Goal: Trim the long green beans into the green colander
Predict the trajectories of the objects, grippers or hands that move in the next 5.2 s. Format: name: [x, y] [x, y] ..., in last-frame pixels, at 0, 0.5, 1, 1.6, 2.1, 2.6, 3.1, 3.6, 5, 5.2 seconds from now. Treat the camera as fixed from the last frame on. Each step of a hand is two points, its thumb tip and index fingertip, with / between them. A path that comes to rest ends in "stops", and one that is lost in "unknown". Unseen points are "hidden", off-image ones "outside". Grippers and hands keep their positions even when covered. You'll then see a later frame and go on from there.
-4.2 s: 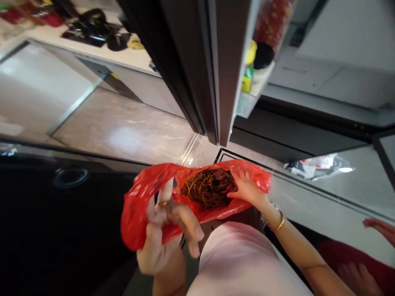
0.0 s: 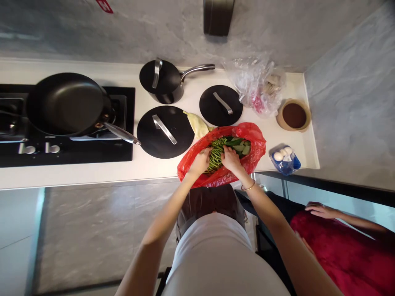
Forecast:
red plastic bag: [222, 155] [226, 155] [224, 157] [212, 160] stops
left hand: [209, 154]/[214, 149] [212, 144]/[214, 137] [205, 160]/[215, 154] [198, 174]/[199, 155] [193, 167]/[199, 156] [211, 160]/[212, 160] [199, 152]/[205, 139] [195, 158]/[201, 150] [192, 161]/[198, 150] [192, 163]/[197, 150]
right hand: [223, 153]/[223, 147] [226, 162]/[221, 153] [219, 162]/[223, 146] [213, 180]/[216, 155] [208, 173]/[211, 154] [214, 168]/[217, 160] [214, 164]/[217, 148] [208, 171]/[214, 151] [210, 169]/[209, 156] [216, 164]/[218, 151]

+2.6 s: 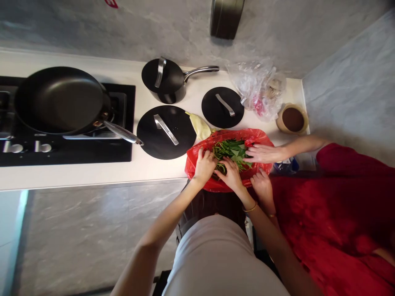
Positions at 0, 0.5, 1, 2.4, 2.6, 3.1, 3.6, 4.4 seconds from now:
bunch of long green beans: [227, 155] [226, 155] [223, 159] [219, 160] [221, 161] [235, 156] [260, 151] hidden
left hand: [214, 161]/[215, 161] [202, 154]/[208, 140] [198, 160]/[204, 151] [195, 162]/[201, 151] [195, 165]/[200, 151] [207, 169]/[211, 154] [217, 173]/[218, 157] [202, 160]/[206, 161]
right hand: [217, 170]/[220, 161] [216, 166]/[220, 150] [210, 172]/[216, 152] [212, 170]/[212, 157] [219, 166]/[221, 152] [233, 161]/[241, 145] [254, 155]/[257, 145] unknown

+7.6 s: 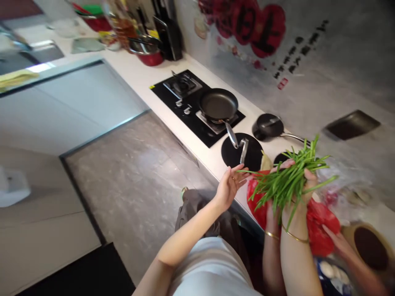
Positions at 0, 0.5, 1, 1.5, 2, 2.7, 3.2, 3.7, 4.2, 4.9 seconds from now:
bunch of long green beans: [291, 179] [162, 136] [126, 109] [102, 66] [58, 40] [51, 10] [65, 10] [66, 9] [62, 4] [64, 5]
green plastic colander: [91, 10] [91, 10] [91, 10] [91, 10] [91, 10] [91, 10] [91, 10] [90, 13] [85, 3] outside
red kitchen tongs: [79, 8] [79, 8] [79, 8] [79, 8] [79, 8] [79, 8] [79, 8] [78, 7] outside [74, 5]
left hand: [230, 167]/[244, 165] [113, 149]/[131, 144] [76, 124]/[92, 120] [63, 83]/[72, 81] [11, 48]/[24, 49] [24, 12]/[37, 21] [71, 7]/[76, 10] [84, 10]/[86, 15] outside outside
right hand: [299, 168]/[296, 162] [163, 125]/[161, 124] [127, 96]/[125, 97] [100, 51]/[98, 53] [54, 26]/[56, 30] outside/[52, 5] [68, 3]/[71, 8] [69, 3]/[73, 10] outside/[69, 5] outside/[72, 4]

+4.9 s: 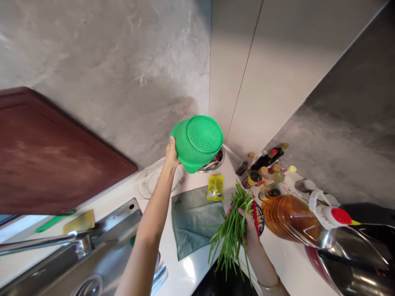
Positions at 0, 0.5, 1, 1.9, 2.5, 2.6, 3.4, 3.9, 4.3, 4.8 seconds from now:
bunch of long green beans: [235, 226] [262, 258] hidden hidden hidden hidden outside outside stops
green plastic colander: [197, 142] [184, 222] outside hidden hidden outside outside outside stops
red kitchen tongs: [192, 153] [199, 157] [199, 157] hidden hidden hidden hidden hidden hidden hidden
left hand: [173, 137]/[180, 137] [186, 270]/[191, 263] outside unknown
right hand: [241, 208]/[235, 207] [265, 240]/[255, 233] unknown

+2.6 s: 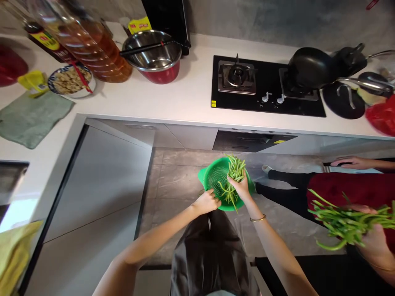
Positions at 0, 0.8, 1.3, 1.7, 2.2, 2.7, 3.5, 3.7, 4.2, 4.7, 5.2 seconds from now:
bunch of long green beans: [234, 178] [230, 163] [224, 173] [224, 174] [225, 175] [225, 175] [225, 173] [225, 173] [221, 169] [225, 182] [230, 180]
green plastic colander: [225, 183] [228, 166] [224, 176] [225, 177] [224, 177] [224, 177] [220, 175] [221, 173] [224, 170] [234, 164] [219, 169]
left hand: [217, 202]/[215, 204] [221, 173]/[220, 174] [219, 182]/[220, 184] [219, 183]/[219, 184] [221, 187]/[222, 184] [223, 181]/[221, 180] [228, 176]/[225, 171] [227, 176]/[225, 171] [224, 170]/[223, 168] [228, 181]/[228, 179] [229, 184]/[229, 181]
right hand: [229, 177]/[234, 170] [228, 163]/[230, 160] [223, 173]/[226, 169] [224, 176]/[226, 171] [229, 176]/[230, 173] [244, 182]/[240, 178] [228, 181]/[227, 183] [226, 181]/[226, 184] [231, 175]/[231, 172] [235, 176]/[233, 174] [228, 175]/[228, 172]

